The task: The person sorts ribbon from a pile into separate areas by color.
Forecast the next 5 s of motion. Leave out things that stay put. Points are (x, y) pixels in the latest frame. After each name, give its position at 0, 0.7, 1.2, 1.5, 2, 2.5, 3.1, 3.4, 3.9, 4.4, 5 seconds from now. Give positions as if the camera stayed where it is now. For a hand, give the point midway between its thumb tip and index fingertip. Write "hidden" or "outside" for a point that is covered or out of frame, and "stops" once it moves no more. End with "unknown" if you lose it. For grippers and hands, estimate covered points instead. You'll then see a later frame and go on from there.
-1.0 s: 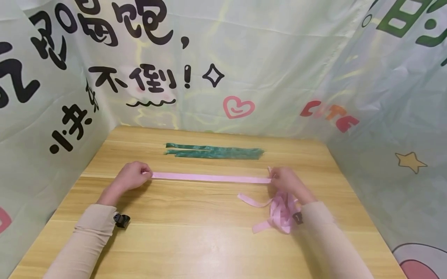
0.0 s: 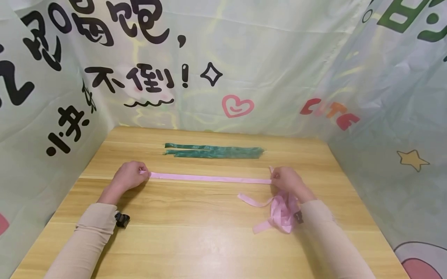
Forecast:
pink ribbon: (275, 203) (275, 203) (275, 203) (275, 203) (275, 203) (261, 202) (260, 203) (259, 204) (259, 201) (251, 203) (241, 206)
left hand: (150, 175) (154, 169) (192, 173) (211, 181) (238, 196) (244, 205) (255, 205) (252, 205) (228, 196) (200, 193) (183, 190)
right hand: (277, 182) (285, 176) (275, 182) (266, 190) (262, 199) (261, 209) (256, 208) (255, 207) (259, 207) (263, 206) (264, 208)

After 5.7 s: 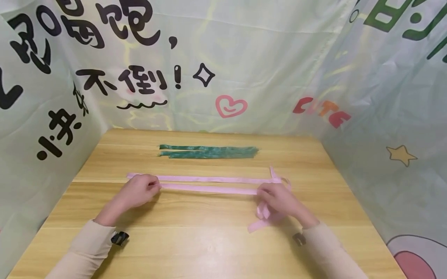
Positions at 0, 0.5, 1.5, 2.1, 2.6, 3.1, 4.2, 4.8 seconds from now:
pink ribbon: (223, 190) (215, 191) (205, 190) (203, 188) (202, 190) (202, 187) (202, 184) (201, 182)
left hand: (162, 190) (150, 191) (137, 190) (134, 190) (133, 190) (131, 189) (132, 186) (132, 179)
right hand: (262, 196) (265, 195) (278, 196) (280, 191) (280, 190) (282, 191) (283, 191) (284, 186)

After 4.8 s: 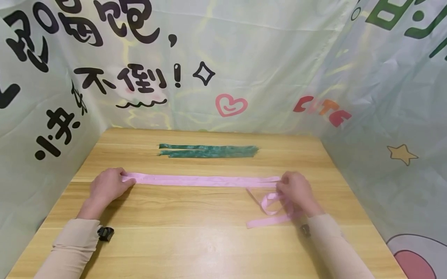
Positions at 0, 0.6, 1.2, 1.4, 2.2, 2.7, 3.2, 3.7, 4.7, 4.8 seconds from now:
pink ribbon: (272, 201) (272, 201) (272, 201) (264, 203) (263, 201) (264, 200) (262, 199) (255, 197) (247, 195) (245, 197)
left hand: (132, 179) (168, 169) (227, 184) (239, 188) (262, 205) (267, 208) (259, 202) (246, 203) (230, 192) (231, 192)
right hand: (284, 185) (280, 180) (268, 203) (266, 206) (268, 208) (266, 209) (263, 203) (266, 202) (264, 193) (264, 193)

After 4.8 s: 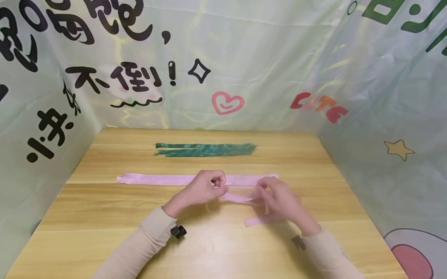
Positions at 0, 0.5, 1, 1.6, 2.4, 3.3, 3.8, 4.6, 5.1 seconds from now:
pink ribbon: (242, 198) (229, 198) (211, 191) (200, 184) (200, 183) (202, 181) (200, 181) (200, 188) (199, 186)
left hand: (229, 191) (217, 191) (191, 187) (168, 179) (147, 177) (146, 183) (141, 183) (138, 184) (136, 186)
right hand: (262, 191) (256, 190) (259, 190) (258, 189) (258, 187) (263, 181) (260, 179) (264, 188) (264, 188)

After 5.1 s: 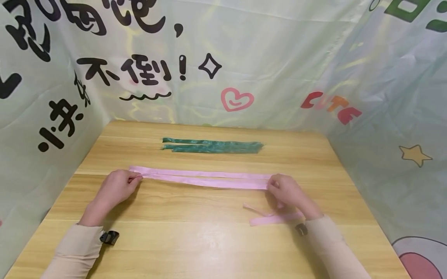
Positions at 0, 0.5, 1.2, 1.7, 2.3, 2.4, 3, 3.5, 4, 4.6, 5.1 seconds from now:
pink ribbon: (277, 218) (277, 218) (277, 218) (277, 218) (277, 218) (277, 218) (277, 218) (277, 218) (277, 218) (277, 218) (264, 216)
left hand: (143, 180) (143, 181) (141, 180) (138, 181) (137, 181) (137, 181) (136, 176) (146, 167) (192, 170) (238, 192) (248, 209)
right hand: (272, 188) (272, 191) (279, 188) (279, 191) (282, 190) (282, 190) (281, 187) (284, 176) (279, 186) (269, 205) (265, 217)

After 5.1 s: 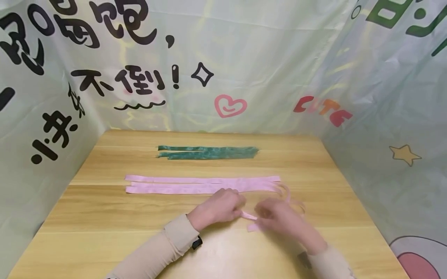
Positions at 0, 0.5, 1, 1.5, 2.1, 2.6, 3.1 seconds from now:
pink ribbon: (256, 219) (255, 217) (254, 215) (251, 209) (239, 204) (224, 201) (207, 199)
left hand: (243, 213) (250, 218) (248, 214) (226, 205) (186, 197) (160, 199) (142, 200)
right hand: (260, 221) (260, 219) (259, 218) (261, 215) (260, 210) (261, 205) (265, 199)

